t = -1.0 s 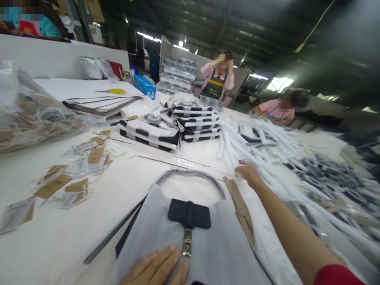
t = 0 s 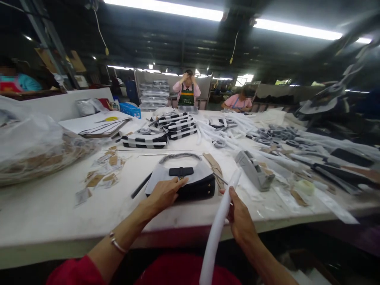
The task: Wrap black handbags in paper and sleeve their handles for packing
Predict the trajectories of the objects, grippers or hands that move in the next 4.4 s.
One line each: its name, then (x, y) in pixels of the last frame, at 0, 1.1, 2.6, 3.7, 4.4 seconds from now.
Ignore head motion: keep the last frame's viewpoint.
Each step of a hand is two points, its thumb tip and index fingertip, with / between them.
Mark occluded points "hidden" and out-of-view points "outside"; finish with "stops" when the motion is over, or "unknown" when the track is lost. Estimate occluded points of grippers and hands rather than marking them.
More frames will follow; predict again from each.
white foam tube: (218, 226) (182, 198) hidden (183, 182) (179, 179)
left hand: (174, 194)/(186, 181) (178, 198)/(188, 187) (172, 200)/(179, 190) (175, 178)/(181, 174) (180, 177)/(186, 169)
right hand: (232, 186)/(224, 190) (194, 194)/(194, 204) (199, 194)/(187, 188) (198, 185)/(193, 169) (196, 178)/(186, 170)

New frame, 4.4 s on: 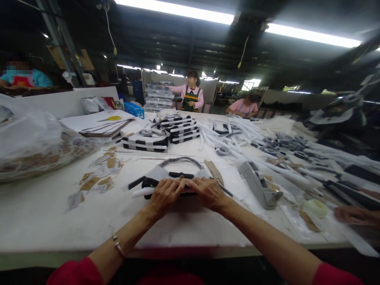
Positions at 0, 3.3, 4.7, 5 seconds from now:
black handbag with paper-covered flap: (180, 182) (177, 180) (172, 173) (172, 173)
white foam tube: (177, 190) (177, 190) (169, 184) (169, 183)
white tissue paper strip: (236, 188) (236, 188) (226, 191) (195, 221)
left hand: (179, 187)/(185, 179) (165, 191)/(174, 183) (161, 185)/(166, 177) (162, 183)/(164, 176)
right hand: (195, 190)/(185, 180) (253, 243)/(250, 245) (222, 186)/(220, 188) (204, 220)/(201, 225)

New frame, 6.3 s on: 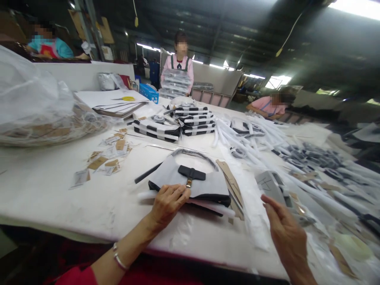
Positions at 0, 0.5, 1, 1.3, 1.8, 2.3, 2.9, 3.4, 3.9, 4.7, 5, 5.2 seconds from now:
black handbag with paper-covered flap: (189, 184) (184, 186) (184, 185) (182, 185) (183, 186) (181, 188) (183, 187) (185, 186) (182, 189) stops
white foam tube: (186, 202) (177, 204) (179, 203) (178, 203) (179, 205) (175, 206) (178, 206) (175, 204) (176, 209) (172, 213) (170, 208) (169, 209)
white tissue paper strip: (183, 226) (185, 232) (186, 237) (186, 230) (202, 170) (195, 186) (198, 185) (198, 185) (198, 185) (195, 184) (196, 180) (193, 180)
left hand: (185, 194)/(191, 192) (179, 201)/(186, 197) (180, 200)/(185, 196) (179, 199)/(184, 195) (179, 199)/(184, 197) (178, 200)/(183, 196) (178, 200)/(184, 196) (176, 199)/(185, 196) (177, 207)/(185, 200) (186, 214)/(184, 207) (187, 184)/(189, 187) (184, 186)/(186, 189)

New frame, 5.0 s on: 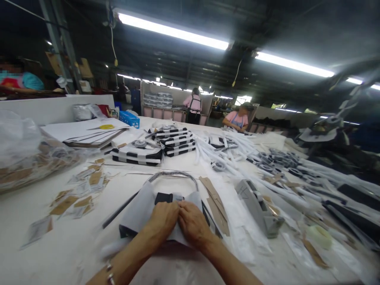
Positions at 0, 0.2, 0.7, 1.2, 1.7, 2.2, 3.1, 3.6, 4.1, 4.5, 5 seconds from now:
white foam tube: (153, 244) (151, 245) (157, 247) (159, 244) (158, 246) (158, 245) (158, 246) (160, 247) (160, 245) (157, 247) (158, 251)
white tissue paper strip: (179, 204) (177, 204) (180, 208) (180, 204) (181, 206) (183, 206) (189, 208) (194, 212) (192, 212) (190, 212) (178, 280)
left hand: (170, 211)/(173, 213) (167, 213)/(170, 216) (170, 213)/(175, 213) (168, 215)/(174, 214) (169, 217)/(181, 203) (168, 214)/(178, 199) (170, 214)/(177, 208) (181, 218)/(178, 208) (186, 226)/(178, 209) (182, 231)/(189, 223) (180, 244)/(192, 240)
right hand: (177, 218)/(173, 211) (179, 219)/(173, 210) (190, 211)/(178, 199) (184, 210)/(179, 191) (185, 214)/(177, 195) (180, 190)/(179, 195) (185, 214)/(178, 199) (215, 226)/(196, 204) (194, 220)/(195, 222) (189, 238)/(182, 238) outside

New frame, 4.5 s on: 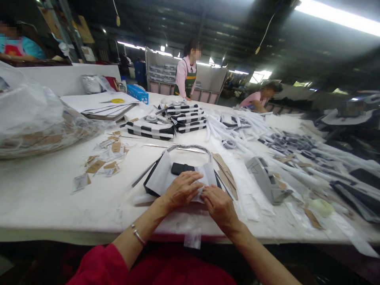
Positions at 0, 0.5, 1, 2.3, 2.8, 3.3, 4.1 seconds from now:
white tissue paper strip: (204, 178) (196, 223) (200, 220) (198, 216) (199, 187) (198, 188) (202, 186)
left hand: (198, 191)/(204, 186) (196, 200)/(206, 198) (196, 201)/(206, 199) (194, 201)/(203, 200) (194, 207)/(198, 199) (192, 192)/(195, 195) (199, 191)/(195, 194)
right hand: (205, 197)/(199, 196) (208, 245)/(200, 236) (211, 235)/(199, 234) (203, 236)/(194, 239) (198, 192)/(198, 196) (200, 182)/(201, 187) (202, 180)/(204, 186)

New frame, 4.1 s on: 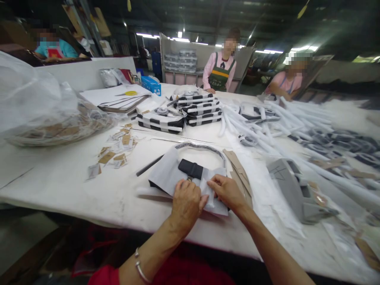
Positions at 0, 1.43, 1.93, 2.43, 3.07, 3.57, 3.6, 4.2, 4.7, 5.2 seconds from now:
piece of clear tape: hidden hidden (317, 191) (342, 199) (263, 198) (202, 180) (203, 180) (205, 176) (211, 180) (205, 179)
piece of clear tape: hidden hidden hidden hidden hidden hidden hidden (317, 177) (310, 183) (194, 192)
left hand: (205, 194)/(199, 197) (207, 210)/(211, 199) (205, 205)/(210, 198) (207, 205)/(211, 197) (205, 204)/(209, 197) (205, 205)/(209, 198) (205, 205)/(209, 198) (204, 203)/(210, 198) (206, 204)/(211, 198) (192, 203)/(198, 190)
right hand: (209, 182)/(211, 189) (256, 178)/(254, 176) (318, 191)/(316, 198) (348, 206)/(352, 211) (268, 197)/(271, 204) (198, 185)/(204, 177) (198, 184)/(203, 175) (319, 182)/(324, 184) (305, 181)/(306, 177) (188, 204)/(190, 182)

